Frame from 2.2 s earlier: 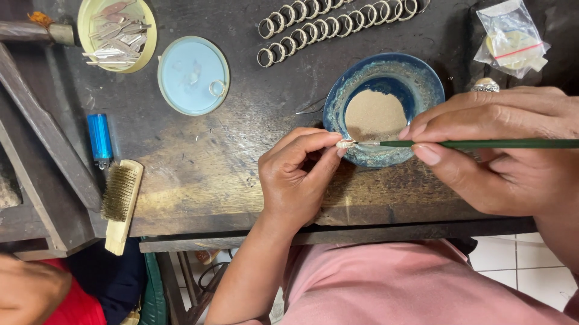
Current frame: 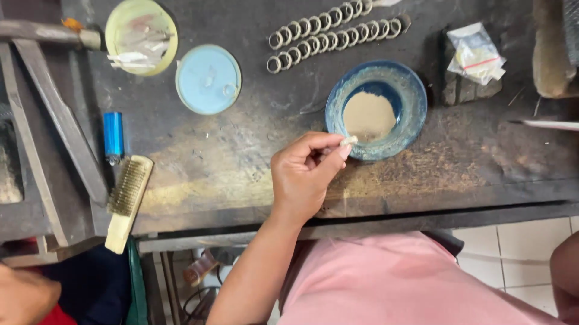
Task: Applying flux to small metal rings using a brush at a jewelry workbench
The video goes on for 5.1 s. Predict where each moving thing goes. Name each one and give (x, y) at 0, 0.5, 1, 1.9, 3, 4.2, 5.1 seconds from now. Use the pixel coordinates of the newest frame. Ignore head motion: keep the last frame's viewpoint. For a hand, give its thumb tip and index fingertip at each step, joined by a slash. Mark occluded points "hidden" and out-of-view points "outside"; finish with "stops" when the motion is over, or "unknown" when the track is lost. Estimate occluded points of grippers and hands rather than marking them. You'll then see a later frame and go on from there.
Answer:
small silver ring: (349, 141) (352, 155) (354, 159) (344, 128) (351, 129) (345, 126) (345, 126)
thin green-handled paintbrush: hidden (516, 162) (530, 148) (466, 48) (446, 55) (447, 117) (439, 126)
left hand: (347, 153)/(345, 145) (349, 161)/(348, 155) (353, 164)/(354, 162) (348, 136)/(340, 135) (351, 134)/(348, 130) (342, 129)/(343, 130) (342, 131)/(342, 131)

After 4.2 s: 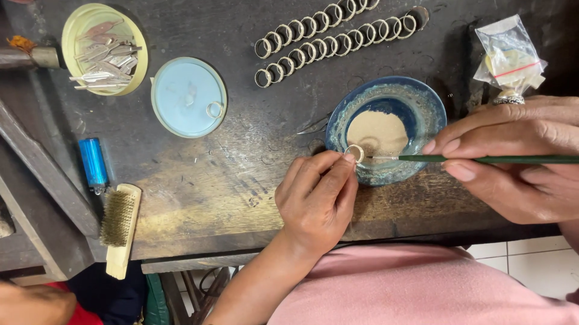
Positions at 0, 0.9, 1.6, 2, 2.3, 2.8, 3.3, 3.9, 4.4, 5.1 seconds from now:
small silver ring: (355, 154) (355, 154) (356, 170) (352, 166) (347, 160) (346, 158) (345, 156) stops
thin green-handled paintbrush: (489, 159) (478, 173) (528, 45) (534, 45) (503, 111) (477, 160) (473, 157) (471, 159) (474, 159) (524, 96)
left hand: (350, 158)/(353, 161) (351, 159)/(351, 160) (354, 176)/(352, 171) (351, 174)/(349, 171) (349, 172)/(344, 165) (345, 170)/(340, 163) (346, 168)/(339, 162) (344, 169)/(339, 163) (344, 169)/(339, 162) (339, 166)/(337, 155)
right hand: (449, 161)/(446, 144) (429, 173)/(425, 154) (451, 64)/(451, 76) (452, 65)/(456, 77) (468, 111)/(454, 116) (431, 162)/(431, 147) (424, 158)/(426, 144) (427, 157)/(427, 144) (434, 159)/(433, 143) (462, 102)/(455, 96)

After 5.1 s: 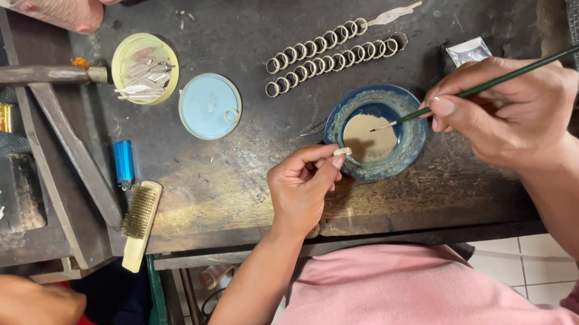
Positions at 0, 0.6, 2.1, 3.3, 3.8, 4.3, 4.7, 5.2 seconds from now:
thin green-handled paintbrush: (478, 88) (469, 102) (462, 59) (450, 104) (450, 141) (447, 145) (452, 143) (463, 56)
left hand: (340, 161)/(338, 151) (343, 157)/(340, 151) (348, 155)/(345, 152) (345, 150)/(345, 148) stops
right hand: (432, 95)/(428, 93) (429, 106)/(431, 107) (419, 72)/(421, 76) (428, 106)/(422, 115) (410, 142)/(409, 132) (410, 145)/(409, 134) (408, 144)/(409, 134) (423, 66)/(424, 75)

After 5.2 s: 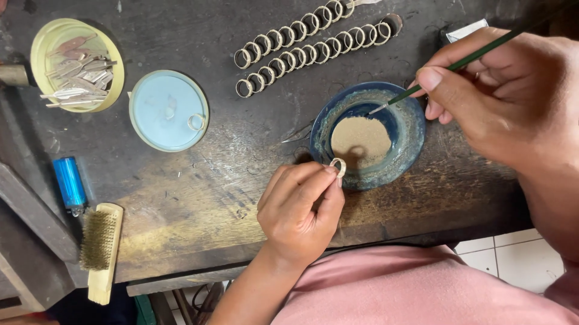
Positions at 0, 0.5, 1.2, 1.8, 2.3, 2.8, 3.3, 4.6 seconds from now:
small silver ring: (337, 167) (337, 167) (336, 168) (336, 168) (341, 169) (344, 179) (338, 178) (333, 174)
thin green-handled paintbrush: (472, 56) (464, 102) (453, 186) (452, 191) (489, 141) (490, 64) (470, 61) (446, 202)
left hand: (334, 170)/(335, 172) (337, 173)/(334, 172) (334, 175)/(331, 174) (335, 175)/(331, 174) (337, 175)/(335, 172) (337, 181)/(339, 181) (339, 182)/(339, 184) (343, 178)/(336, 182)
right hand: (423, 67)/(423, 78) (439, 106)/(431, 107) (407, 183)/(404, 165) (404, 183)/(403, 166) (436, 141)/(439, 134) (435, 72)/(442, 84) (427, 68)/(430, 81) (406, 187)/(399, 178)

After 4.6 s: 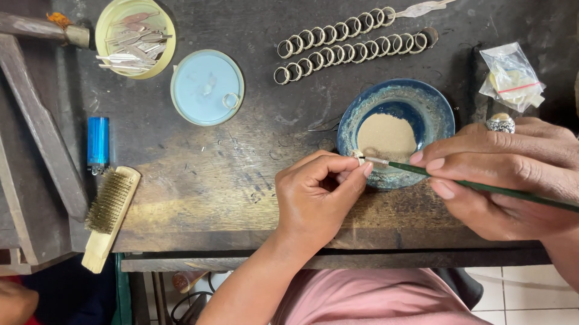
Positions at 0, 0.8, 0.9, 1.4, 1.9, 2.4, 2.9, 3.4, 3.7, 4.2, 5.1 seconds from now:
small silver ring: (359, 158) (358, 158) (358, 158) (360, 159) (365, 158) (367, 142) (347, 125) (350, 127) (354, 133) (355, 141) (358, 144)
thin green-handled paintbrush: (479, 187) (480, 192) (479, 191) (479, 193) (543, 133) (548, 73) (507, 75) (500, 105) (510, 63) (554, 46) (555, 49)
left hand: (368, 164)/(361, 167) (365, 165)/(361, 168) (364, 164)/(361, 168) (364, 165)/(361, 167) (361, 165)/(362, 162) (358, 147)/(361, 148) (341, 128)/(341, 133) (344, 133)/(346, 138) (347, 136)/(352, 136) (351, 147)/(352, 146) (352, 145)/(355, 150)
right hand: (436, 171)/(430, 159) (436, 173)/(430, 165) (435, 171)/(429, 163) (435, 174)/(429, 165) (470, 139)/(468, 132) (468, 107)/(469, 115) (444, 114)/(447, 114) (501, 91)/(483, 127) (477, 67)/(466, 80) (477, 73)/(470, 78) (483, 75)/(477, 81)

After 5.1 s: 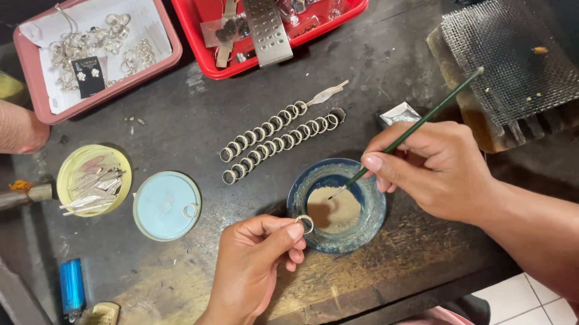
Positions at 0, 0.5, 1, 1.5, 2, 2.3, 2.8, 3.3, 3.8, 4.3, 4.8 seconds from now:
small silver ring: (304, 225) (303, 224) (302, 223) (301, 222) (302, 220) (302, 220) (301, 220) (301, 220) (302, 220) (296, 225) (292, 221)
thin green-handled paintbrush: (407, 133) (394, 125) (387, 128) (386, 141) (385, 220) (386, 226) (380, 225) (380, 230) (393, 185) (387, 135) (386, 207)
right hand: (367, 160)/(368, 163) (357, 144)/(361, 150) (351, 146)/(357, 152) (359, 149)/(362, 157) (357, 221)/(352, 210) (353, 223)/(348, 212) (351, 224)/(348, 212) (352, 230)/(349, 214) (378, 188)/(372, 177) (359, 143)/(364, 149) (375, 211)/(370, 203)

